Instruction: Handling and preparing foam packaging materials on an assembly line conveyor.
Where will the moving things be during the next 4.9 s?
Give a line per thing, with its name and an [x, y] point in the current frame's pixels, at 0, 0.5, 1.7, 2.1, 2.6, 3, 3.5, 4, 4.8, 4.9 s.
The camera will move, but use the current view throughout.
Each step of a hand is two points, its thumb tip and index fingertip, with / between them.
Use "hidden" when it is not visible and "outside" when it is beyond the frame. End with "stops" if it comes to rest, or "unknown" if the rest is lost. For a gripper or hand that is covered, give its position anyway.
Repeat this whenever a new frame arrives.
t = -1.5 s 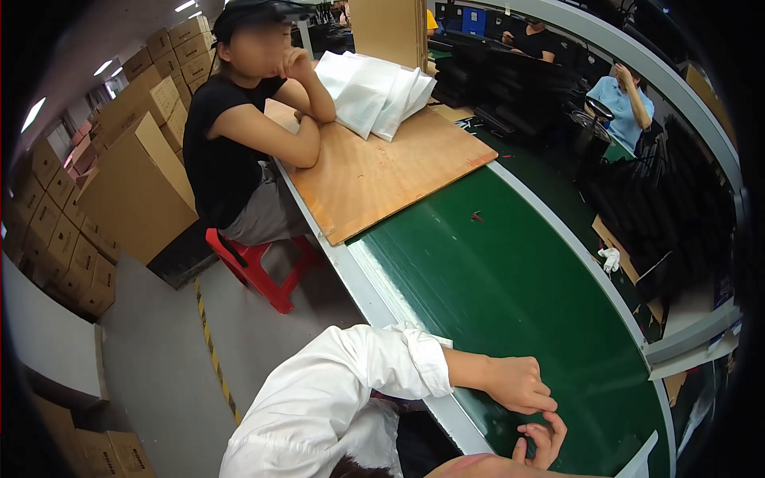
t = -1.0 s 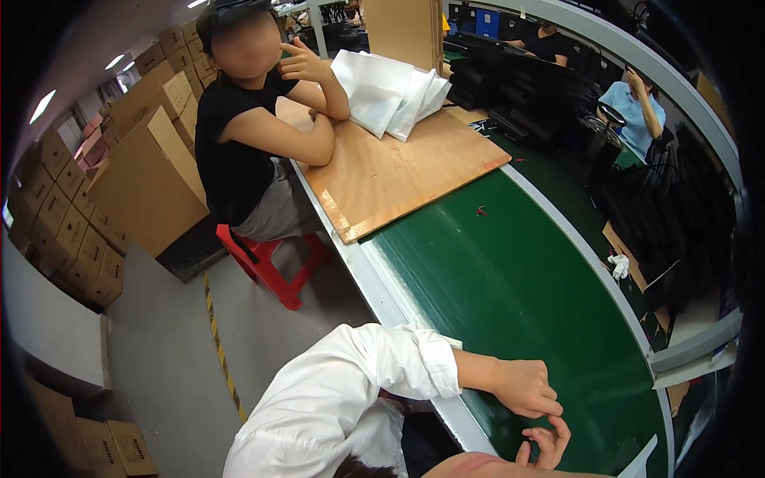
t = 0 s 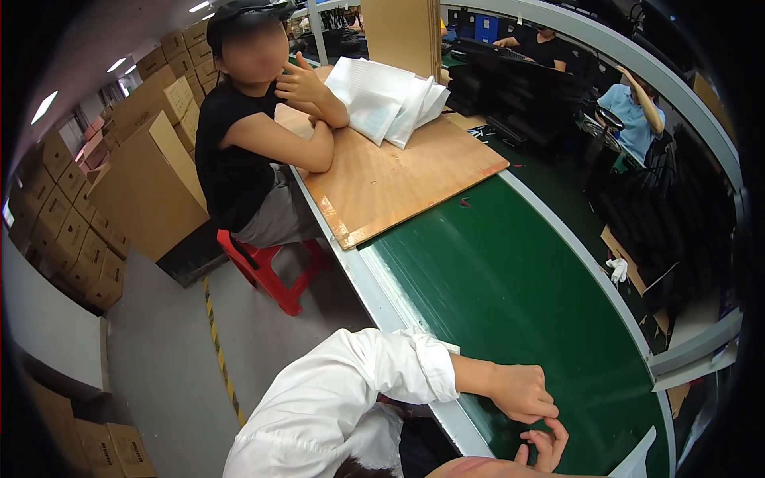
right hand: [526, 444]/[531, 432] [526, 444]/[529, 431] [534, 428]/[543, 413] [527, 432]/[534, 419] [525, 435]/[529, 421] [526, 437]/[532, 418] [534, 438]/[541, 422] stops

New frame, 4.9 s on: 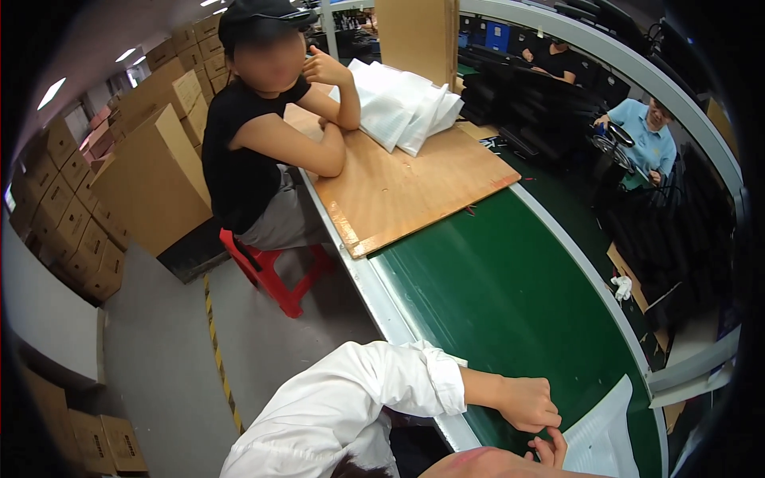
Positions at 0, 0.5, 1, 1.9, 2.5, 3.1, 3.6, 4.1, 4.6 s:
keyboard in white foam sleeve: [601, 448] [601, 448] [601, 448] [601, 448] [601, 448] [601, 448] [601, 448] [594, 409] [565, 404]

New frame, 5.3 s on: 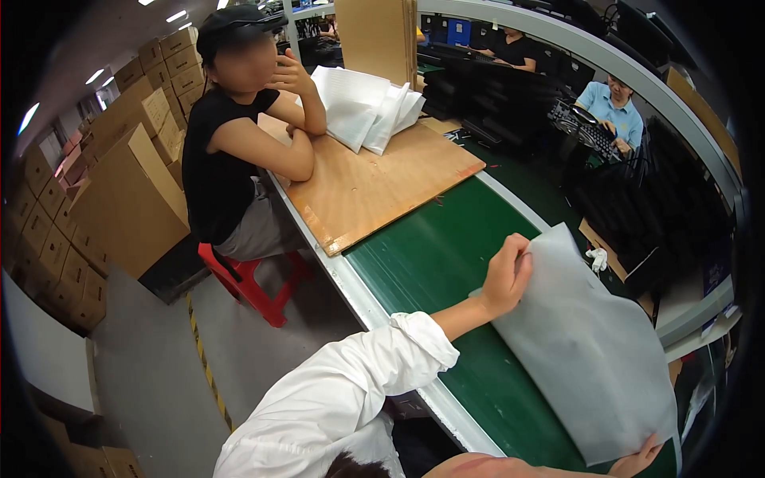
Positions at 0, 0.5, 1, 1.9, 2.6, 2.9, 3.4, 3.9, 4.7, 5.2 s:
keyboard in white foam sleeve: [583, 349] [573, 336] [548, 337] [545, 307] [551, 277] [591, 256] [569, 251] [525, 213] [458, 177] [438, 168]
left hand: [526, 259]/[527, 252] [507, 243]/[494, 219] [545, 401]/[547, 403] [533, 412]/[533, 408] [536, 409]/[531, 402] [560, 385]/[546, 386] [546, 281]/[557, 279] [479, 213]/[497, 215] [440, 199]/[460, 198] [456, 215]/[469, 219]
right hand: [654, 437]/[658, 427] [648, 448]/[656, 431] [624, 452]/[631, 438] [585, 434]/[600, 418] [606, 413]/[600, 398] [626, 409]/[618, 392] [616, 415]/[607, 398] [608, 404]/[601, 389] [598, 401]/[590, 399] [596, 401]/[589, 401]

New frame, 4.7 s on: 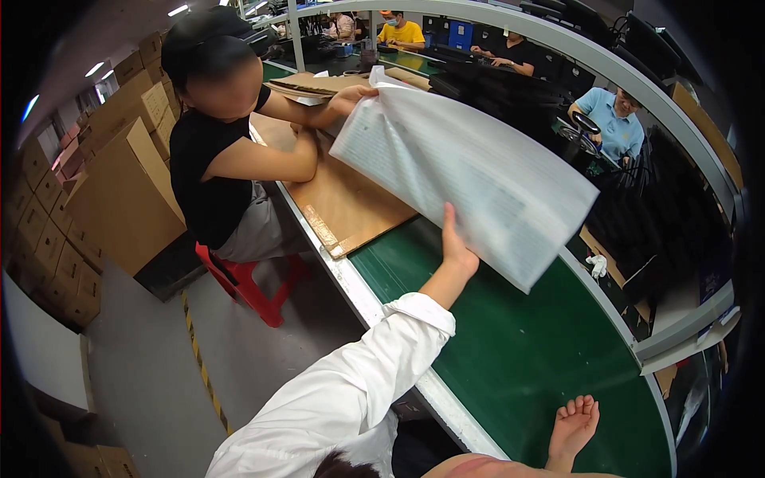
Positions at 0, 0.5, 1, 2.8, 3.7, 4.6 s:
keyboard in white foam sleeve: [464, 182] [443, 171] [444, 174] [439, 188] [364, 109] [364, 109]
left hand: [445, 202]/[463, 202] [458, 218]/[471, 223] [462, 222]/[470, 228] [470, 237]/[466, 236] [541, 312]/[547, 306] [531, 414]/[525, 412]

